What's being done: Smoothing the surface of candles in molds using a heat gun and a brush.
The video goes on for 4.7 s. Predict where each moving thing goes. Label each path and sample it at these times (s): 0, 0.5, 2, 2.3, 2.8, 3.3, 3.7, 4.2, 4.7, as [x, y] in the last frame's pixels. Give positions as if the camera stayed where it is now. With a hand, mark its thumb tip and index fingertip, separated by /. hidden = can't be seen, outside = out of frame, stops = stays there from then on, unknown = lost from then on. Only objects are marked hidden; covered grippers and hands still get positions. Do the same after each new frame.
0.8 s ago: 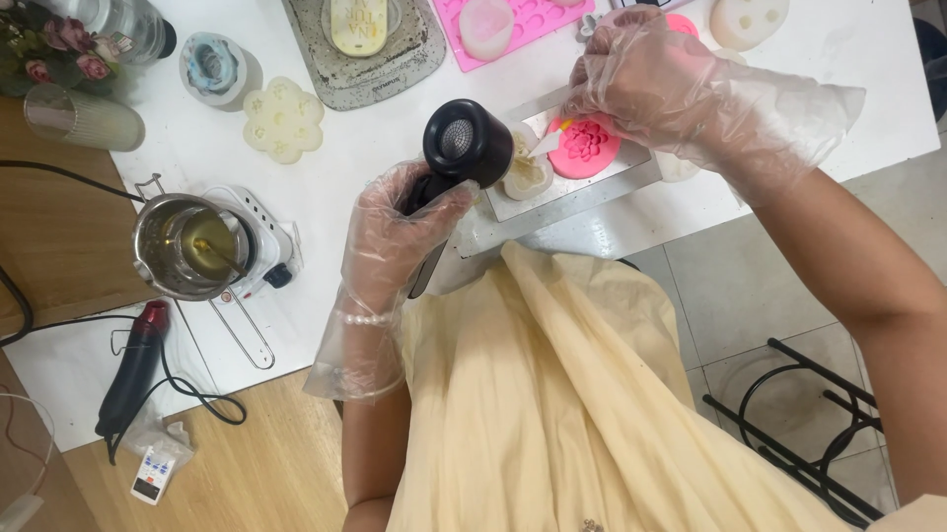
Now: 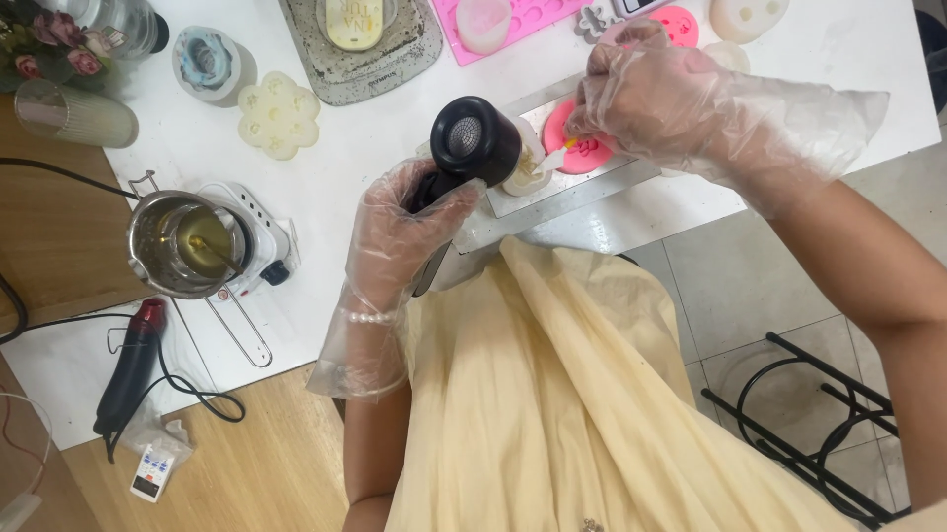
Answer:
black handheld heat gun: [462, 157] [465, 154] [462, 155] [459, 156] [478, 160] [457, 117] [522, 140] [554, 122] [535, 99]
small yellow-handled brush: [571, 145] [581, 170] [550, 215] [593, 190] [585, 239] [485, 265] [486, 258] [488, 249] [489, 241]
left hand: [475, 194]/[463, 175] [477, 193]/[468, 173] [471, 196]/[463, 176] [468, 195]/[457, 175] [493, 195]/[483, 177] [482, 158]/[470, 144] [533, 173]/[524, 147] [566, 165]/[542, 115] [544, 141]/[534, 121]
right hand: [596, 128]/[595, 118] [598, 168]/[624, 157] [568, 225]/[566, 212] [605, 204]/[604, 190] [599, 249]/[593, 236] [502, 281]/[489, 264] [470, 288]/[460, 277] [516, 275]/[505, 273] [638, 177]/[653, 165]

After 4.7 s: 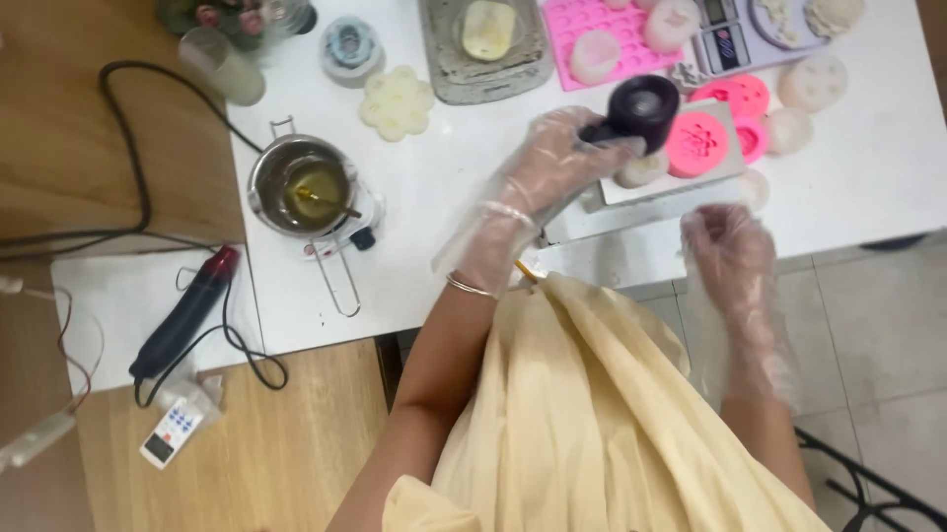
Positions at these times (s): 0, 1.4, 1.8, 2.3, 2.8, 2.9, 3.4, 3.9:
black handheld heat gun: [633, 121] [614, 132] [583, 139] [564, 149] [569, 132] [569, 127] [565, 118] [566, 107]
white and gray box platform: [658, 174] [636, 165] [627, 168] [582, 168] [590, 159] stops
left hand: [638, 153]/[622, 143] [624, 155]/[619, 145] [596, 166]/[587, 155] [578, 174]/[567, 160] [584, 157]/[570, 149] [583, 152]/[568, 144] [568, 135]/[558, 140] [573, 138]/[561, 119]
right hand: [685, 223]/[698, 216] [715, 155]/[700, 180] [705, 156]/[692, 186] [669, 146]/[664, 169] [711, 162]/[696, 166] [735, 172]/[720, 170] [733, 192]/[725, 177] [679, 201]/[675, 184]

